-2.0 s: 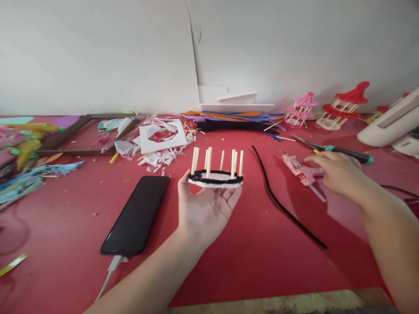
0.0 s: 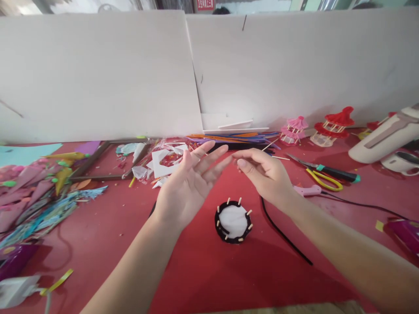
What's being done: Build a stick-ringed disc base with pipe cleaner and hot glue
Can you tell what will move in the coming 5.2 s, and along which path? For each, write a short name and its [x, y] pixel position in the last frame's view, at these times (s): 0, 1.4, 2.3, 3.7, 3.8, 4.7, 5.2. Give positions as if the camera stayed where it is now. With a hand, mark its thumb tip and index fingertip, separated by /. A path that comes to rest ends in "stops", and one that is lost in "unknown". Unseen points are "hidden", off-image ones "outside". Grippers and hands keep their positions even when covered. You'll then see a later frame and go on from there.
left hand: [187, 145]/[213, 143] [168, 176]/[220, 156] [161, 193]/[229, 160] [230, 204]/[244, 161] [229, 200]/[242, 161] [223, 198]/[235, 169] [221, 175]/[220, 167]
right hand: [238, 162]/[232, 158] [252, 162]/[246, 160] [247, 179]/[242, 175] [239, 208]/[227, 209] [238, 210]/[226, 210] [231, 190]/[231, 198] [246, 160]/[247, 170]

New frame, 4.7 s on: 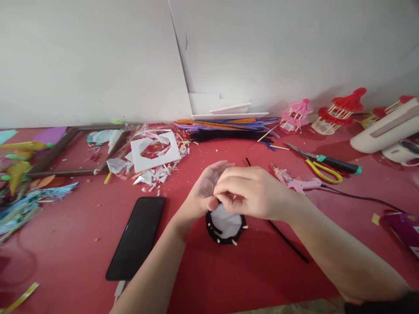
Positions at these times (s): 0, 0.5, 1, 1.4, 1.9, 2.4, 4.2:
left hand: [213, 207]/[228, 164] [212, 172]/[211, 162] [216, 177]/[207, 163] [211, 171]/[207, 162] [216, 174]/[205, 162] [218, 175]/[208, 164] unknown
right hand: [223, 195]/[223, 203] [242, 156]/[243, 168] [234, 164]/[230, 169] [228, 170]/[221, 171] [230, 169]/[218, 165] [227, 169]/[218, 168] [246, 151]/[240, 152]

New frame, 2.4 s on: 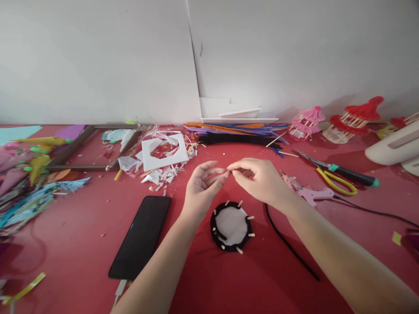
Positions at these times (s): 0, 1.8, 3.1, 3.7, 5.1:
right hand: [235, 172]/[226, 171] [255, 155]/[249, 155] [229, 207]/[230, 201] [257, 185]/[256, 175] [276, 218]/[269, 205]

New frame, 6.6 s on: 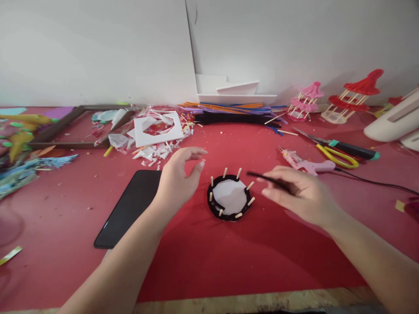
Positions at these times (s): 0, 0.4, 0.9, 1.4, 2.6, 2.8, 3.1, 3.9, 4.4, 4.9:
white disc with black rim and upright sticks: [229, 197] [235, 194] [246, 192] [254, 183] [248, 184] [240, 178] [244, 182] [247, 185] stops
long black pipe cleaner: [282, 184] [284, 193] [285, 180] [294, 175] [284, 165] [293, 159] [264, 185] stops
left hand: [201, 164]/[205, 155] [207, 164]/[205, 163] [198, 162]/[207, 162] [220, 169]/[222, 164] [232, 182]/[235, 180] [229, 179]/[235, 176] [231, 184]/[240, 182] [235, 186]/[245, 183] [235, 187]/[242, 183] [231, 185]/[246, 183]
right hand: [264, 191]/[259, 182] [257, 194]/[253, 195] [270, 180]/[272, 189] [282, 169]/[283, 175] [280, 167]/[274, 169] [297, 172]/[288, 156] [279, 193]/[270, 187] [278, 195]/[268, 196] stops

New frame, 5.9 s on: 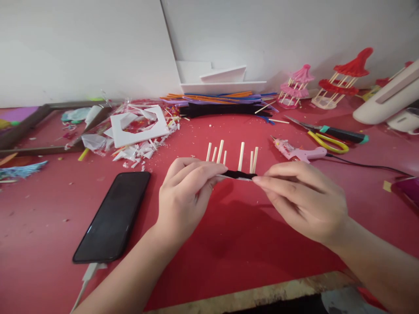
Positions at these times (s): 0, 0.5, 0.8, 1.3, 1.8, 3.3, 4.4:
white disc with black rim and upright sticks: [232, 174] [232, 169] [230, 167] [232, 168] [233, 165] [231, 162] [235, 166]
long black pipe cleaner: [251, 176] [256, 173] [254, 175] [255, 176] [265, 170] [267, 169] [268, 172]
left hand: [215, 175]/[227, 172] [209, 171]/[217, 166] [210, 170]/[215, 165] [207, 171]/[214, 164] [206, 169]/[208, 162] [206, 165]/[200, 159] [204, 165]/[199, 162]
right hand: [274, 184]/[258, 183] [277, 179]/[266, 178] [277, 183]/[262, 182] [279, 181]/[262, 182] [280, 176]/[274, 173] [284, 178]/[277, 176] [284, 177]/[276, 178]

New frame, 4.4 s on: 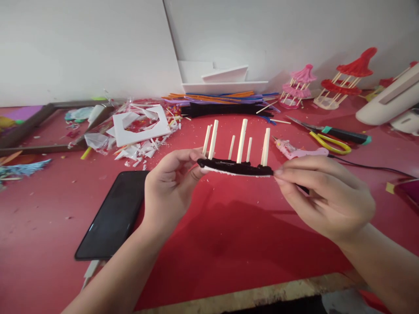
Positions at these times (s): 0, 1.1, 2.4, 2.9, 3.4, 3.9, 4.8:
long black pipe cleaner: [268, 172] [264, 170] [266, 176] [265, 183] [267, 186] stops
left hand: [205, 165]/[200, 161] [205, 164]/[200, 157] [223, 172]/[213, 152] [245, 188]/[206, 147] [245, 191]/[225, 157] [231, 182]/[212, 150] [231, 182]/[214, 155]
right hand: [285, 177]/[277, 178] [282, 178]/[270, 177] [273, 184]/[275, 182] [273, 185]/[272, 186] [274, 189]/[275, 189] stops

